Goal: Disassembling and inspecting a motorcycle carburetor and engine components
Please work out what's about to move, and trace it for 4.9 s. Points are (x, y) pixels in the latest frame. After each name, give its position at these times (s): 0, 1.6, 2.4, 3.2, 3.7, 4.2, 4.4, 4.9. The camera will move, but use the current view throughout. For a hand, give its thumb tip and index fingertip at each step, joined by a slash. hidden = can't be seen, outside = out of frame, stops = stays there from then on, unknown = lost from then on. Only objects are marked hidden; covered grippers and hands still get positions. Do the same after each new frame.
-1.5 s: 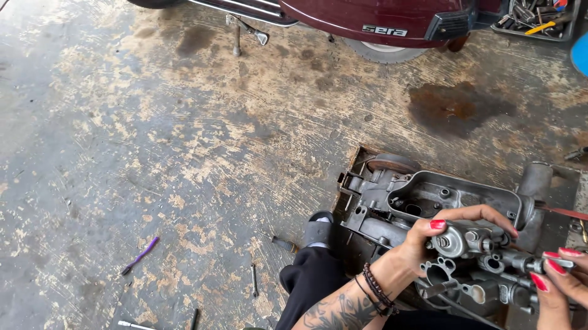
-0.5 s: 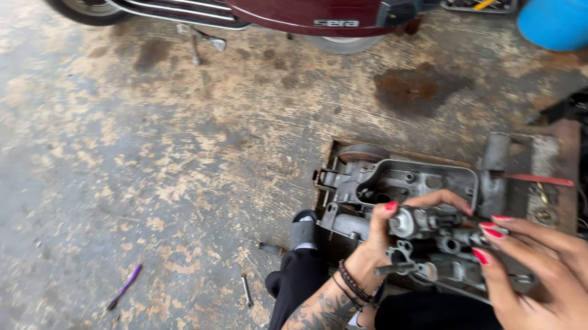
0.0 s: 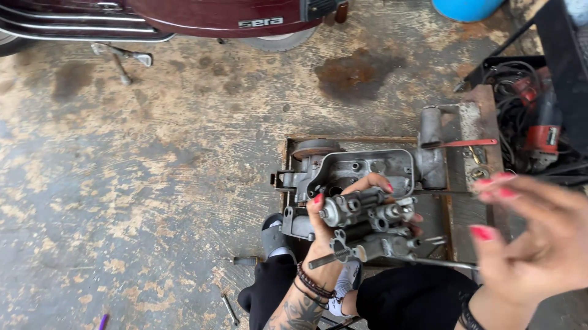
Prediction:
grey metal carburetor: (367, 226) (184, 294) outside outside outside outside outside outside
grey and yellow handled screwdriver: (243, 261) (243, 261) (243, 261) (226, 249) (376, 288) hidden hidden hidden
left hand: (322, 200)/(388, 196) (138, 291)/(177, 253) outside outside/(116, 308) outside outside outside outside
right hand: (491, 216)/(496, 192) (260, 304)/(250, 265) (249, 268)/(243, 262) (227, 257)/(225, 250) outside/(405, 283) outside unknown

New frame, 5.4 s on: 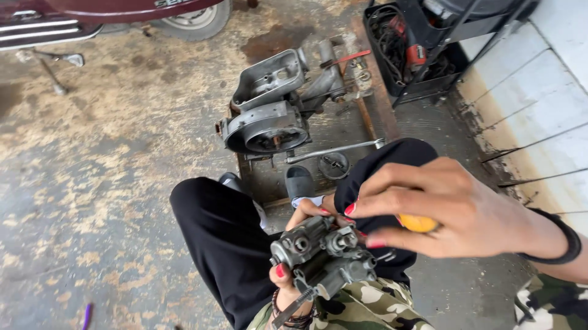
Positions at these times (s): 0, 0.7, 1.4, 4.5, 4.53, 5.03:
grey metal carburetor: (323, 257) (329, 264) (318, 257) (309, 251) (308, 251) (302, 255)
grey and yellow handled screwdriver: (418, 221) (415, 245) (382, 219) hidden hidden hidden
left hand: (284, 268)/(323, 220) (292, 277)/(335, 227) (281, 256)/(330, 216) (278, 260)/(315, 217) (278, 260)/(313, 217) (285, 283)/(310, 224)
right hand: (369, 235)/(354, 214) (365, 259)/(349, 253) (338, 252)/(326, 233) unknown

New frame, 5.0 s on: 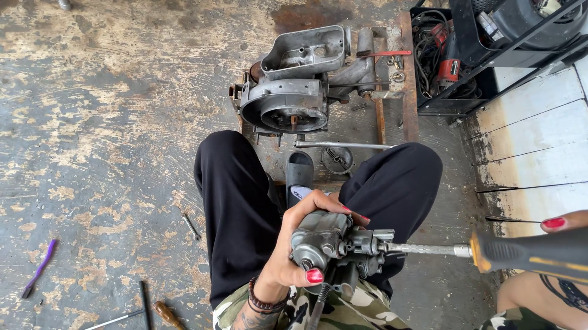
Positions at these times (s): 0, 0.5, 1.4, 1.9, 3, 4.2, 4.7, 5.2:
grey metal carburetor: (335, 249) (310, 248) (294, 231) (306, 233) (306, 223) (318, 226) (317, 222) (330, 231)
grey and yellow handled screwdriver: hidden (475, 254) (423, 221) (417, 232) (323, 179) (327, 177) (328, 176) (345, 184)
left hand: (319, 277)/(344, 217) (310, 289)/(320, 216) (300, 263)/(306, 202) (309, 263)/(318, 206) (277, 226)/(322, 173) (289, 228)/(339, 182) (289, 221)/(340, 180) (301, 225)/(358, 196)

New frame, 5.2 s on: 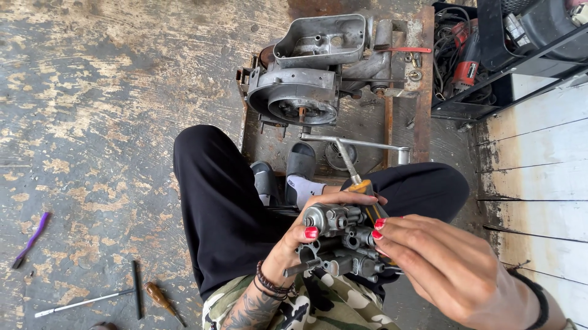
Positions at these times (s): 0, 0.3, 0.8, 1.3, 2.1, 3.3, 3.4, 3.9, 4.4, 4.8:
grey metal carburetor: (344, 240) (333, 246) (314, 238) (310, 245) (306, 246) (306, 246) (307, 246) (302, 245) (304, 238) (305, 235)
grey and yellow handled screwdriver: (364, 191) (362, 207) (463, 185) (437, 249) (449, 256) (449, 256) (450, 256) (443, 254) (446, 248) (458, 227)
left hand: (315, 232)/(375, 204) (301, 248)/(361, 209) (285, 252)/(332, 201) (302, 281)/(332, 215) (291, 281)/(329, 216) (294, 280)/(332, 217) (294, 280)/(331, 216) (291, 277)/(328, 216) (290, 262)/(326, 206) (283, 247)/(324, 199)
right hand: (390, 256)/(380, 239) (404, 200)/(389, 161) (451, 215)/(440, 197) (444, 261)/(430, 234) (450, 269)/(440, 236) (461, 273)/(443, 232) (459, 272)/(444, 234) (448, 275)/(441, 235) (471, 257)/(454, 245) (443, 232)/(459, 210)

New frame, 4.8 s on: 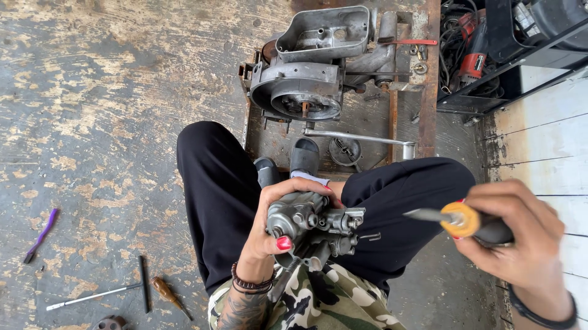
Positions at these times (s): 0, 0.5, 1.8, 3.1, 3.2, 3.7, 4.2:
grey metal carburetor: (311, 229) (327, 225) (337, 229) (338, 222) (340, 224) (341, 217) (347, 216)
grey and yellow handled screwdriver: (467, 222) (428, 192) (427, 172) (399, 177) (404, 165) (458, 145) (464, 164)
left hand: (288, 241)/(330, 194) (342, 253)/(339, 192) (360, 277)/(336, 207) (297, 193)/(336, 187) (295, 187)/(352, 181) (292, 182)/(365, 178) (297, 178)/(359, 172)
right hand: (450, 227)/(468, 206) (377, 206)/(407, 205) (378, 206)/(411, 196) (381, 196)/(381, 184) (383, 184)/(387, 174) (406, 165)/(414, 159) (403, 172)/(413, 170)

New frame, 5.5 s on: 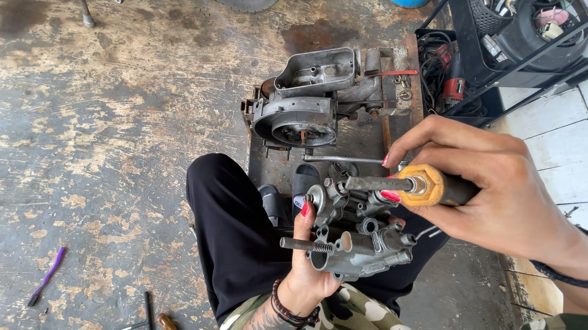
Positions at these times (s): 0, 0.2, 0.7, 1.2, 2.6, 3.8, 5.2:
grey metal carburetor: (358, 233) (356, 233) (360, 236) (357, 234) (345, 242) (349, 242) (353, 248)
grey and yellow handled screwdriver: (423, 186) (425, 205) (428, 201) (411, 202) (497, 210) (492, 213) (500, 227)
left hand: (307, 204)/(366, 192) (307, 205)/(356, 188) (312, 207)/(363, 190) (314, 210)/(355, 190) (309, 231)/(346, 203) (321, 234)/(348, 204) (329, 239)/(359, 210)
right hand: (393, 187)/(410, 193) (399, 198)/(406, 196) (401, 211)/(415, 199) (395, 204)/(397, 204) (514, 231)/(504, 196) (509, 240)/(495, 193) (531, 247)/(536, 213)

